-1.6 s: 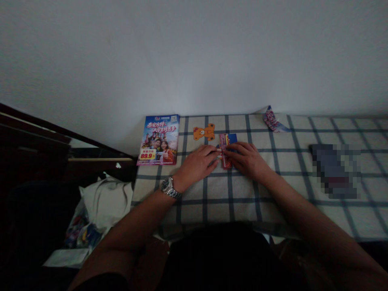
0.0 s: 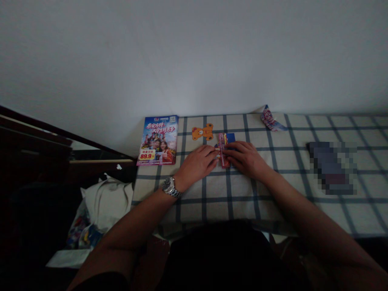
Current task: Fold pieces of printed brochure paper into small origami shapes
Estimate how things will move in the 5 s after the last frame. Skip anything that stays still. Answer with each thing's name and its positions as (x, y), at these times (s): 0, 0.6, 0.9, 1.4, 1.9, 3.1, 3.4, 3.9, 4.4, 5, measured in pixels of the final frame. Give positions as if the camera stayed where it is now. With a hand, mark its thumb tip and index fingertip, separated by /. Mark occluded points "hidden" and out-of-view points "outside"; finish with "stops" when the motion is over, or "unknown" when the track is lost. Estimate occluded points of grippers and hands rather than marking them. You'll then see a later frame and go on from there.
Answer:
right hand: (229, 159)/(222, 152) (229, 159)/(222, 152) (230, 159)/(223, 152) (231, 157)/(224, 151) (233, 156)/(226, 151) (232, 158)/(226, 153) (234, 157)/(226, 152) (231, 153)/(227, 152) (229, 148)/(227, 149) (228, 157)/(226, 153)

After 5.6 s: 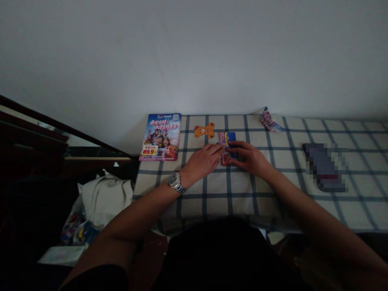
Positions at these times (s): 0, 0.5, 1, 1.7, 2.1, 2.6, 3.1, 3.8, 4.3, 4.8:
folded blue and pink brochure paper: (228, 149) (229, 149) (228, 149) (228, 149) (229, 150) (229, 149) (229, 150) (229, 150) (229, 150) (238, 151)
left hand: (220, 159)/(225, 151) (220, 158)/(225, 150) (220, 158)/(225, 150) (220, 159)/(224, 151) (220, 159)/(224, 151) (220, 160)/(225, 151) (219, 160)/(224, 151) (219, 160)/(224, 151) (220, 160)/(224, 151) (231, 163)/(233, 153)
right hand: (230, 161)/(227, 152) (229, 151)/(228, 150) (229, 162)/(226, 151) (229, 148)/(228, 147) (229, 144)/(228, 145) (228, 133)/(227, 136) (227, 132)/(227, 133) (227, 140)/(226, 139) (228, 146)/(225, 140) (246, 151)/(243, 144)

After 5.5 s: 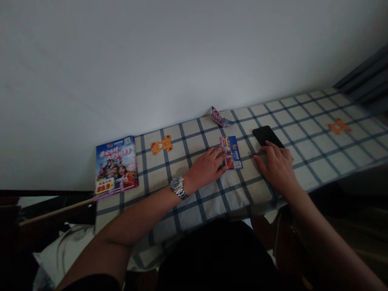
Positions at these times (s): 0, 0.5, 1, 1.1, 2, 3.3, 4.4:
folded blue and pink brochure paper: (230, 153) (229, 152) (207, 154) (202, 155) (189, 159) stops
left hand: (228, 167)/(228, 155) (227, 167)/(226, 155) (206, 169)/(205, 157) (201, 169)/(201, 157) (188, 174)/(188, 162) stops
right hand: (256, 158)/(259, 151) (253, 158)/(255, 154) (224, 156)/(225, 157) (219, 155)/(220, 156) (190, 155)/(190, 157) (189, 152)/(188, 151) (196, 175)/(191, 165)

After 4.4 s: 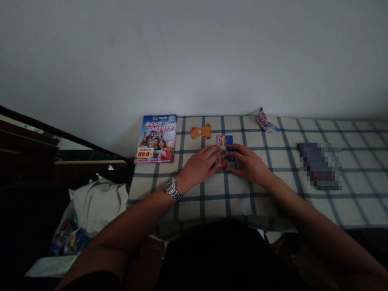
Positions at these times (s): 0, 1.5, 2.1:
left hand: (219, 165)/(223, 154) (215, 161)/(218, 154) (210, 158)/(213, 153)
right hand: (228, 169)/(226, 157) (230, 160)/(223, 155) (235, 157)/(229, 153)

